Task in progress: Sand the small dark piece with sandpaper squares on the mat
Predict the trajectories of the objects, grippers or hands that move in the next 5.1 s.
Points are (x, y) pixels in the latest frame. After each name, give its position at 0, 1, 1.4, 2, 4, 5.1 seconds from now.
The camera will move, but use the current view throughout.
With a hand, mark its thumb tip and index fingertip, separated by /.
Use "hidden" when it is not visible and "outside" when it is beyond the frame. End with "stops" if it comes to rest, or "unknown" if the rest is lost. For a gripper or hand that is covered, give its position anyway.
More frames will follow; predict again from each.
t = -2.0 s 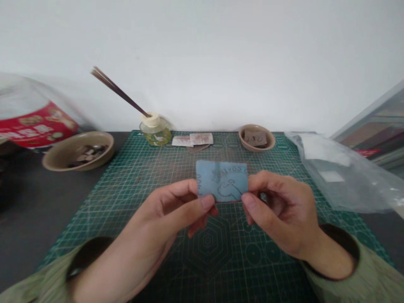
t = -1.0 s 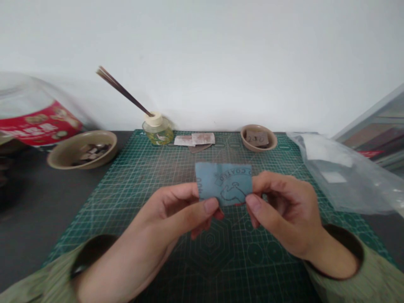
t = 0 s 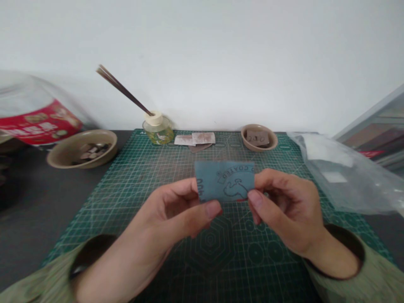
blue-backed sandpaper square: (224, 181) (225, 177) (226, 177) (223, 176) (206, 121) (229, 138)
dark gray sandpaper square: (202, 146) (202, 146) (202, 146) (202, 146) (202, 146) (242, 163)
left hand: (219, 206)/(212, 218) (222, 199)/(214, 213) (218, 199)/(217, 207) (228, 193)/(215, 193) unknown
right hand: (243, 193)/(249, 206) (243, 191)/(248, 204) (242, 188)/(247, 198) (227, 187)/(222, 179) (205, 130)/(208, 126) (248, 159)/(239, 161)

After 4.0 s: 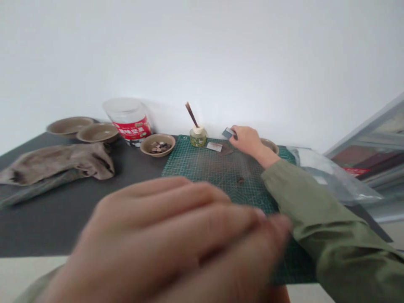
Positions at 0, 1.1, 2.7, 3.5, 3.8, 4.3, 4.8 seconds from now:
blue-backed sandpaper square: (228, 133) (244, 146) stops
stained whitish sandpaper square: (217, 146) hidden (194, 199) (196, 198) (193, 193) (203, 185) (218, 175)
dark gray sandpaper square: (226, 150) (251, 159) (220, 145) stops
left hand: (218, 227)/(238, 208) (232, 152)/(232, 144) (183, 198)/(183, 205) (185, 198)/(184, 207) (185, 192)/(183, 200) (205, 179)/(202, 183) (221, 167)/(218, 172)
right hand: (229, 139)/(230, 136) (258, 160)/(252, 161) (218, 142)/(218, 138) unknown

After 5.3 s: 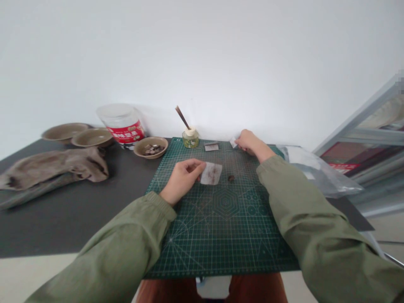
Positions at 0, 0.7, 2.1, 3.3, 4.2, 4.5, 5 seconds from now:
stained whitish sandpaper square: (211, 173) (209, 172) (231, 162) (234, 163) (239, 183) stops
left hand: (208, 164)/(207, 169) (206, 162)/(205, 168) (230, 163)/(224, 163) (233, 178)/(229, 162) (229, 186)/(229, 183) (228, 186)/(229, 184) (227, 185)/(225, 183)

